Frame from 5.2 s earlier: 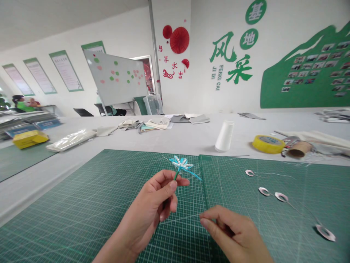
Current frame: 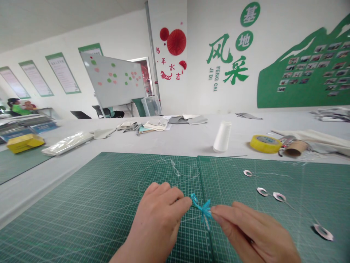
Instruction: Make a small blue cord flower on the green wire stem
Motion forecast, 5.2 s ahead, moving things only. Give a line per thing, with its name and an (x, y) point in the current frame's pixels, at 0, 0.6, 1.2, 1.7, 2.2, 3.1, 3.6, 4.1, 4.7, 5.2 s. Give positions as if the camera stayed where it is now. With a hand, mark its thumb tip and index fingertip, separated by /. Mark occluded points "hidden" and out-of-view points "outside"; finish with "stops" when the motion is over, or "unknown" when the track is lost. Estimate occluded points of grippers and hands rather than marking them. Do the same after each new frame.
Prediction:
blue beaded cord flower on green wire stem: (204, 210) (223, 244) (196, 186) (200, 192) (211, 218) (199, 190) (198, 189) (211, 220) (234, 259) (200, 191)
left hand: (177, 206)/(190, 210) (201, 227)/(211, 239) (184, 195)/(186, 200) (182, 198)/(191, 202) (185, 211)/(198, 218) (188, 198)/(192, 205) (181, 196)/(190, 196) (182, 214)/(197, 220) (208, 237)/(217, 250) (188, 201)/(192, 206)
right hand: (221, 218)/(213, 217) (207, 208)/(208, 216) (198, 223)/(193, 233) unknown

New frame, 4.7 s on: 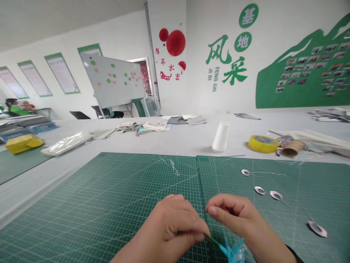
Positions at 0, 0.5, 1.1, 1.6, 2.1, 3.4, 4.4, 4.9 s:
blue beaded cord flower on green wire stem: (230, 253) (198, 189) (197, 192) (212, 237) (217, 226) (201, 204) (198, 191) (195, 187)
left hand: (205, 233)/(213, 245) (187, 199)/(190, 204) (176, 196)/(187, 195) (185, 218)/(197, 230) (196, 215)/(205, 227) (177, 200)/(188, 203) (185, 198)/(190, 203) (178, 194)/(186, 195)
right hand: (206, 207)/(207, 217) (196, 212)/(203, 224) (208, 220)/(202, 226) (212, 207)/(208, 212) (202, 212)/(201, 224) unknown

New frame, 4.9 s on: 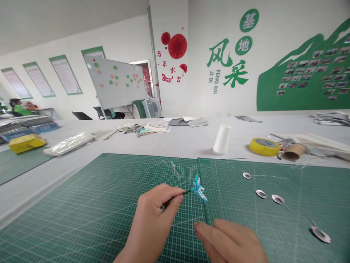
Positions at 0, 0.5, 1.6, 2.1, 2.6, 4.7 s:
blue beaded cord flower on green wire stem: (196, 189) (205, 218) (197, 193) (196, 188) (205, 214) (209, 221)
left hand: (180, 196)/(188, 197) (183, 207)/(194, 215) (186, 199)/(189, 204) (179, 194)/(186, 193) (182, 208)/(192, 215) (184, 210)/(197, 218)

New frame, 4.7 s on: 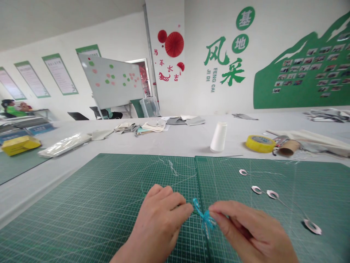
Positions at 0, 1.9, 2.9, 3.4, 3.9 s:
blue beaded cord flower on green wire stem: (205, 217) (196, 197) (203, 203) (194, 186) (199, 202)
left hand: (180, 207)/(193, 214) (173, 198)/(185, 198) (189, 207)/(193, 214) (180, 196)/(184, 198) (174, 199)/(186, 202)

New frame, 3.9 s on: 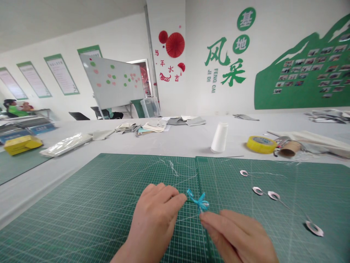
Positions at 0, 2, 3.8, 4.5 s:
blue beaded cord flower on green wire stem: (200, 202) (204, 210) (201, 210) (219, 229)
left hand: (175, 200)/(187, 203) (180, 203)/(193, 208) (181, 202)/(192, 208) (193, 218)/(203, 225)

